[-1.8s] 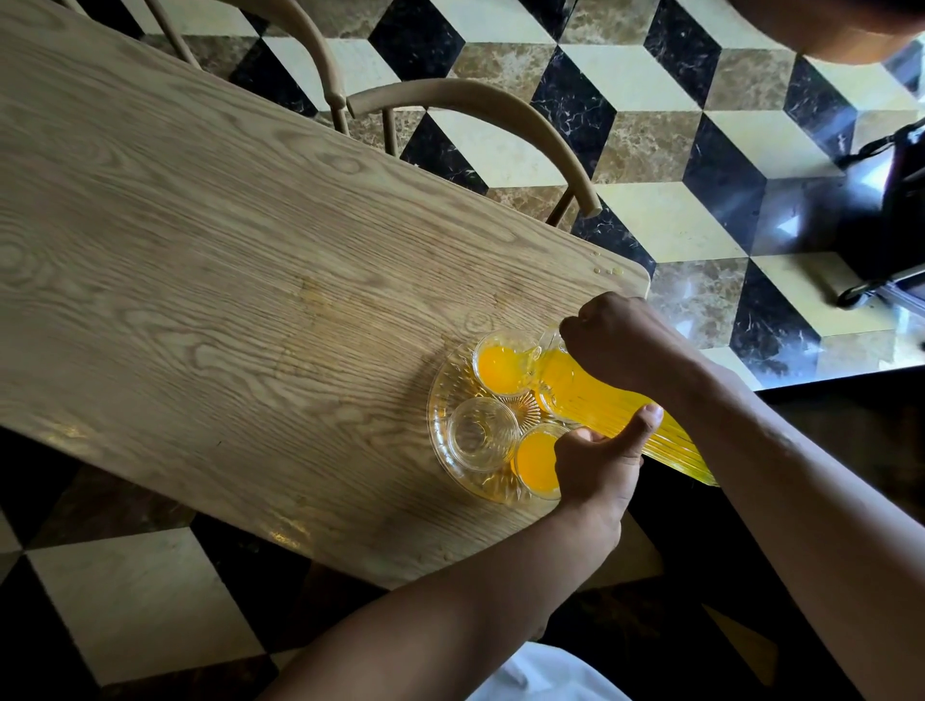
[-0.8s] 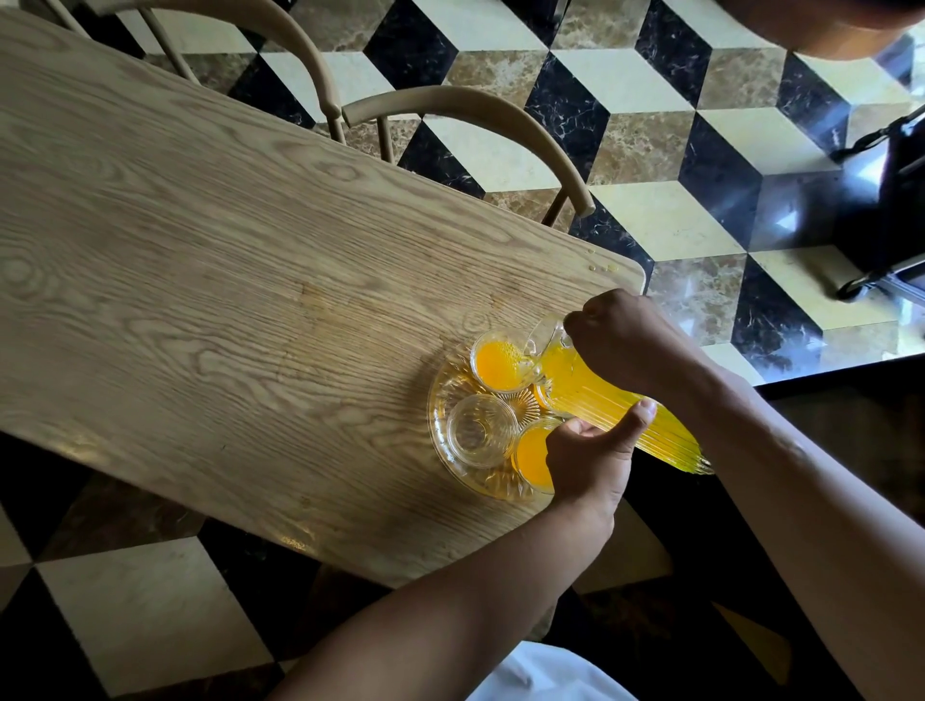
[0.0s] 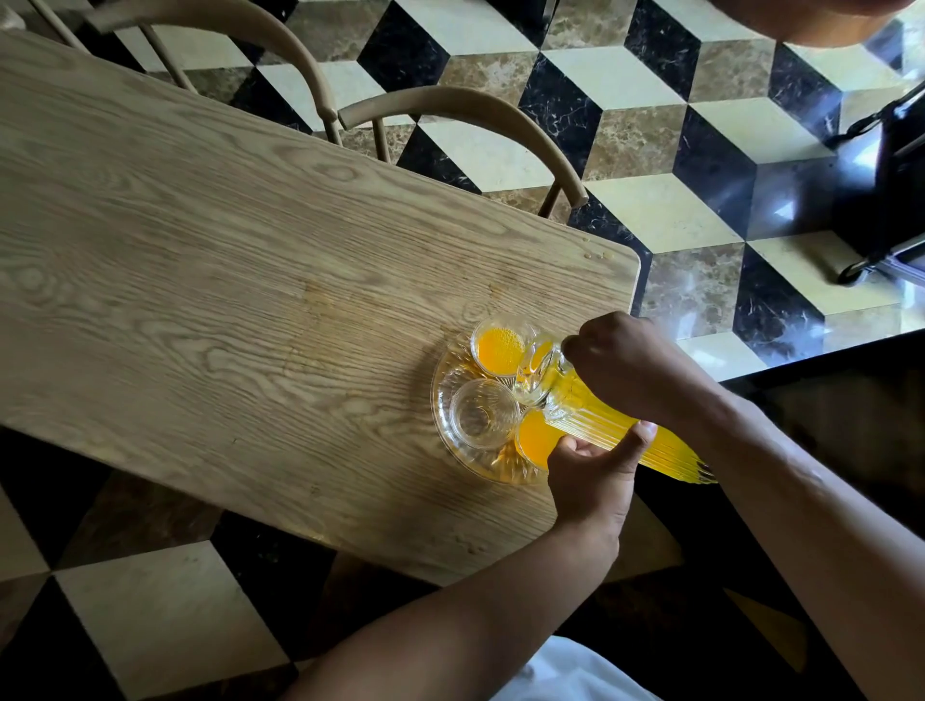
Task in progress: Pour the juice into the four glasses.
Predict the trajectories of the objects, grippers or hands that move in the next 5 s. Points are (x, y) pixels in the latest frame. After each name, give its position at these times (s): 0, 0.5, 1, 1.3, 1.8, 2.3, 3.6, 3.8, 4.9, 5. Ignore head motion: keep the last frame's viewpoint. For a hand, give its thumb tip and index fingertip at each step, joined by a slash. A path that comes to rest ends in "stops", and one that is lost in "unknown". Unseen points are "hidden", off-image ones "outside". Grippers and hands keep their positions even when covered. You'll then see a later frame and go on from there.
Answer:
ribbed glass pitcher: (622, 418) (612, 449) (616, 447) (613, 446) (612, 450) (615, 447) (612, 443) (610, 443) (601, 449) (601, 450)
right hand: (573, 338)/(588, 370) (557, 367)/(585, 400) (544, 369)/(571, 403) (540, 369)/(567, 399) (535, 372)/(562, 406) (532, 372)/(561, 404) (531, 378)/(547, 398) (529, 379)/(546, 399) (511, 385)/(519, 399) (514, 383)/(522, 399)

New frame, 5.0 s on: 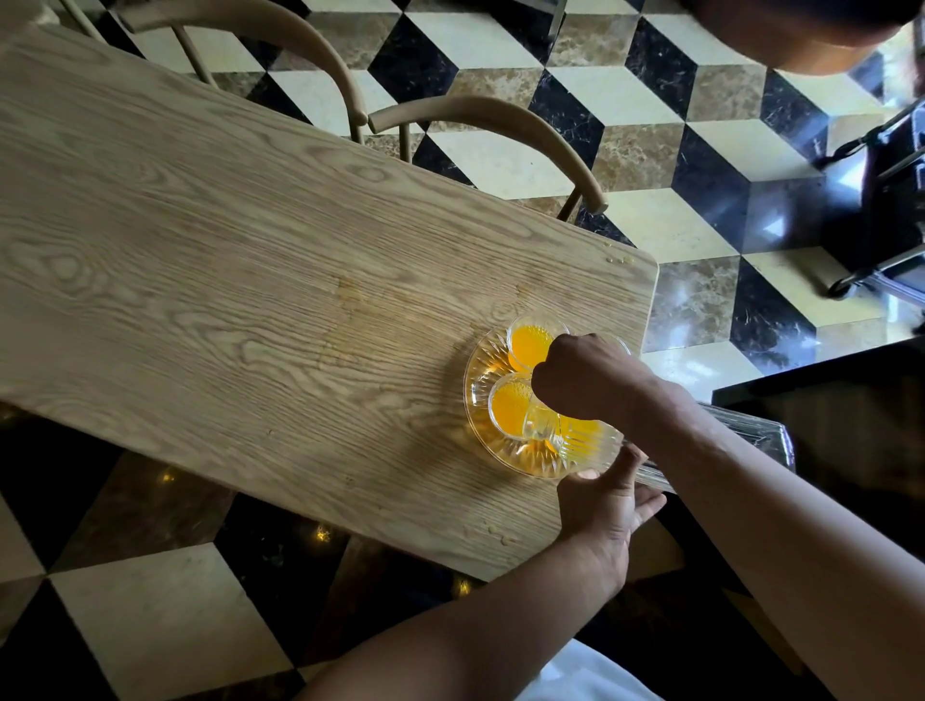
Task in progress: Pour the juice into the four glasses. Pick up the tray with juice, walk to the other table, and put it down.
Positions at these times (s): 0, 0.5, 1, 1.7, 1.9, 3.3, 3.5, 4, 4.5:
ribbed glass pitcher: (646, 438) (630, 454) (650, 477) (620, 554) (540, 543) (395, 292) stops
left hand: (672, 443)/(642, 470) (672, 458)/(614, 480) (669, 506)/(597, 492) (636, 594)/(567, 514) (556, 578)/(495, 492) (374, 341)/(397, 284) (376, 339)/(399, 286) (377, 337)/(397, 282) (365, 343)/(379, 254)
right hand: (561, 374)/(571, 388) (594, 353)/(601, 384) (650, 385)/(652, 435) (687, 543)/(655, 583) (602, 579)/(569, 609) (360, 338)/(362, 324) (362, 337)/(363, 322) (369, 332)/(372, 318) (396, 343)/(403, 321)

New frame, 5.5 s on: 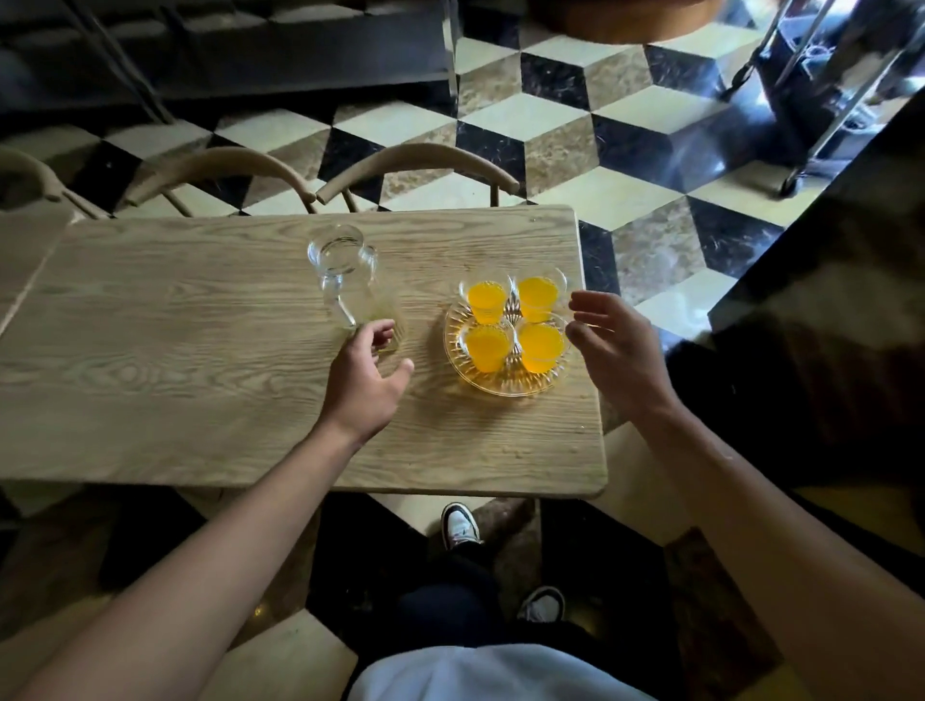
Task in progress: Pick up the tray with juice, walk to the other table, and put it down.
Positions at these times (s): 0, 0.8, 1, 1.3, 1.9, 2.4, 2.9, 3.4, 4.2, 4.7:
round glass tray: (507, 338) (507, 338) (507, 338) (507, 338) (512, 339) (513, 340) (514, 345) (511, 363) (493, 428) (432, 492)
clear juice glass: (486, 296) (486, 296) (486, 296) (486, 296) (483, 294) (484, 296) (484, 299) (481, 314) (446, 385) (367, 473)
clear juice glass: (538, 293) (538, 293) (538, 293) (538, 293) (537, 291) (538, 293) (540, 295) (540, 311) (510, 363) (424, 422)
clear juice glass: (487, 345) (487, 345) (487, 345) (487, 345) (484, 346) (484, 347) (485, 352) (479, 372) (466, 455) (414, 540)
clear juice glass: (542, 344) (542, 344) (542, 344) (542, 344) (540, 343) (542, 345) (544, 350) (542, 372) (536, 434) (475, 486)
left hand: (409, 364)/(395, 332) (429, 344)/(430, 340) (431, 344)/(427, 339) (441, 339)/(434, 338) (448, 344)/(447, 341) (446, 350)/(448, 342) (441, 355)/(446, 348) (437, 369)/(443, 365) (407, 457)/(417, 449) (361, 548)/(359, 547)
right hand: (572, 325)/(573, 299) (582, 335)/(586, 330) (577, 332)/(585, 330) (573, 331)/(579, 334) (570, 328)/(574, 338) (570, 330)/(574, 340) (575, 332)/(578, 343) (578, 351)/(582, 363) (558, 389)/(564, 395) (487, 422)/(496, 428)

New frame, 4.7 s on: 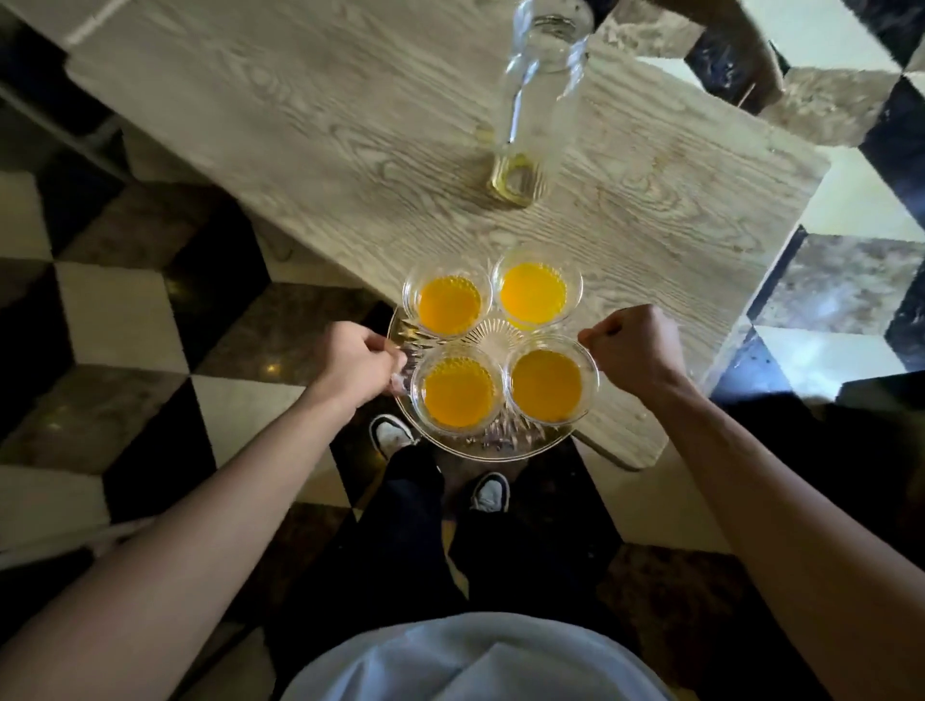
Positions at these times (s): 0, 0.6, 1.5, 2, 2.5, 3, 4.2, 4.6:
round glass tray: (493, 361) (345, 348) (81, 338) outside outside outside outside outside
clear juice glass: (448, 301) (260, 303) outside outside outside outside outside outside
clear juice glass: (536, 288) (333, 266) outside outside outside outside outside outside
clear juice glass: (457, 390) (288, 389) outside outside outside outside outside outside
clear juice glass: (549, 382) (361, 351) (15, 320) outside outside outside outside outside
left hand: (396, 366)/(397, 364) (232, 391)/(245, 377) outside outside outside outside outside outside
right hand: (585, 333)/(590, 346) (418, 291)/(430, 300) (126, 262)/(146, 270) (15, 227)/(34, 233) outside outside outside outside

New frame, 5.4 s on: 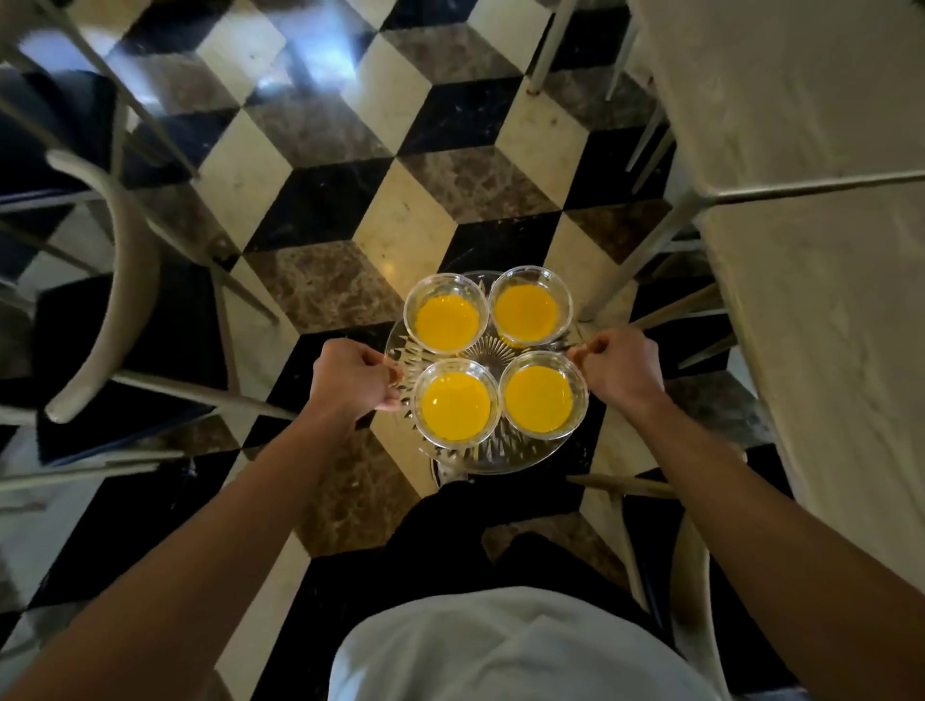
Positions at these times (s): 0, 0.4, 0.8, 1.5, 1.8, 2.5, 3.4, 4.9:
round glass tray: (487, 373) (471, 293) (485, 216) (551, 86) (567, 53) outside outside outside
clear juice glass: (447, 315) (437, 235) (456, 163) (527, 38) (548, 8) outside outside outside
clear juice glass: (529, 308) (513, 232) (528, 162) (592, 38) (611, 10) outside outside outside
clear juice glass: (455, 405) (440, 318) (454, 238) (521, 104) (538, 68) outside outside outside
clear juice glass: (542, 396) (520, 315) (530, 237) (591, 106) (603, 72) outside outside outside
left hand: (386, 374)/(392, 378) (371, 289)/(380, 293) (398, 210)/(401, 212) (474, 78)/(479, 75) (489, 45)/(491, 47) outside outside outside
right hand: (576, 350)/(580, 364) (551, 273)/(556, 288) (563, 200)/(565, 215) (623, 75)/(625, 88) (632, 41)/(636, 54) outside outside (764, 8)/(752, 12)

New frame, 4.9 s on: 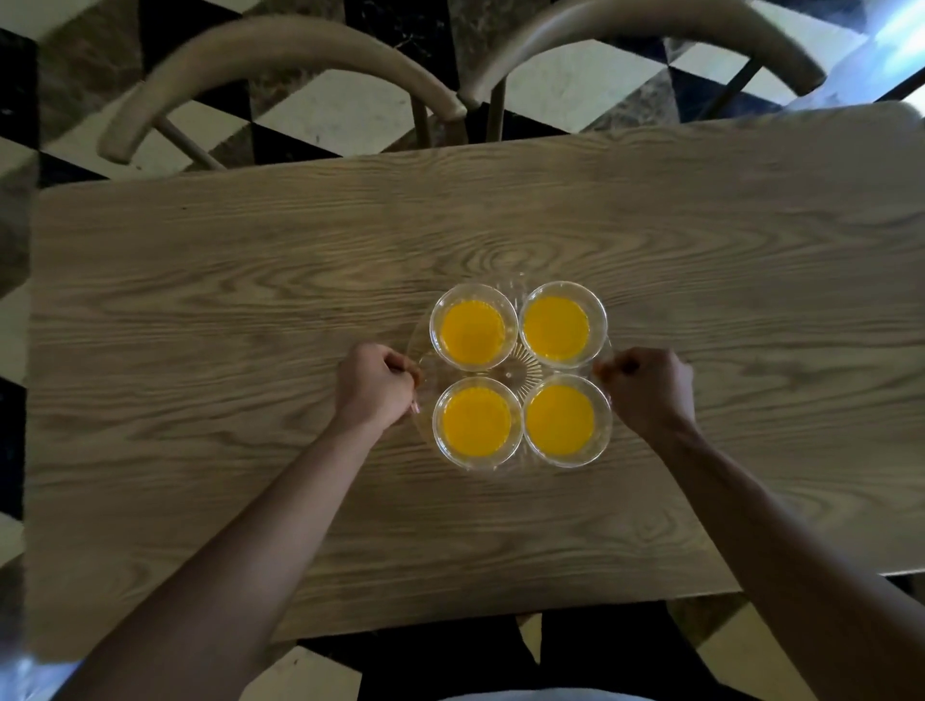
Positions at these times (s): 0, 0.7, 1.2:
left hand: (389, 383)/(415, 378) (397, 393)/(412, 385) (413, 388)/(414, 383)

